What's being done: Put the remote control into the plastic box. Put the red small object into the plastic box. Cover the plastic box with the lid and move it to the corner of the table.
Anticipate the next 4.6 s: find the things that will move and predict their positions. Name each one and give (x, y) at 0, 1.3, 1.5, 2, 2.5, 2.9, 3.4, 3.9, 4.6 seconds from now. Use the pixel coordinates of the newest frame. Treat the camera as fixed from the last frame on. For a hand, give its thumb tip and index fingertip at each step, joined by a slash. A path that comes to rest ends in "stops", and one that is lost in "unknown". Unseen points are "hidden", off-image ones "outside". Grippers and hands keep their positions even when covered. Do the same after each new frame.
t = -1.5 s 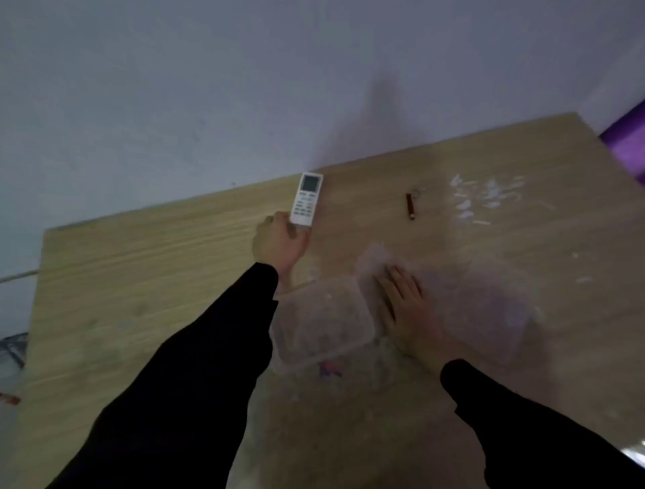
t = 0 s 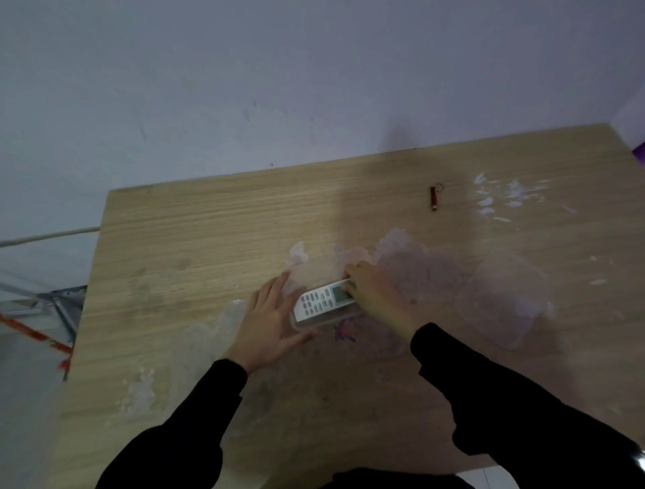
small red keychain: (433, 198) (319, 269) (329, 270) (330, 278) stops
translucent plastic lid: (503, 298) (503, 298) (503, 298) (503, 298) (493, 279) (399, 276) (340, 278) (334, 281) (330, 282)
left hand: (317, 329)/(305, 287) (313, 279)/(319, 264) (308, 274)/(308, 273) (311, 272)/(311, 272) (353, 286)/(360, 284) (353, 265)/(337, 233) (296, 280)/(290, 266) (295, 290)/(287, 271) (300, 293)/(285, 274)
right hand: (345, 282)/(349, 285) (328, 272)/(331, 268) (337, 274)/(340, 270) (368, 267)/(365, 255) (457, 289)/(450, 278) (465, 241)/(445, 236) (373, 278)/(387, 255) (376, 275)/(384, 254) (345, 275)/(365, 244)

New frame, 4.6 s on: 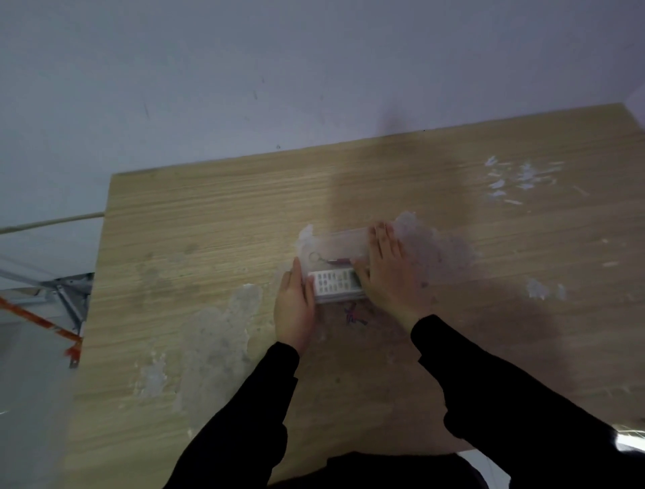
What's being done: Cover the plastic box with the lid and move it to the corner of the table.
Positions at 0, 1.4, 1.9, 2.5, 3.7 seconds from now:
white remote control: (338, 282) (338, 282) (338, 282) (338, 282) (548, 198)
small red keychain: (342, 262) (342, 262) (342, 262) hidden (553, 186)
clear plastic box: (342, 270) (342, 270) (342, 270) (342, 270) (561, 183)
translucent plastic lid: (343, 264) (341, 260) (338, 262) (339, 259) (616, 163)
left hand: (310, 276)/(295, 257) (339, 271)/(319, 236) (343, 273)/(322, 239) (342, 273)/(338, 238) (540, 230)/(553, 206)
right hand: (356, 258)/(376, 226) (351, 256)/(365, 228) (346, 259)/(360, 229) (341, 262)/(347, 230) (597, 210)/(578, 211)

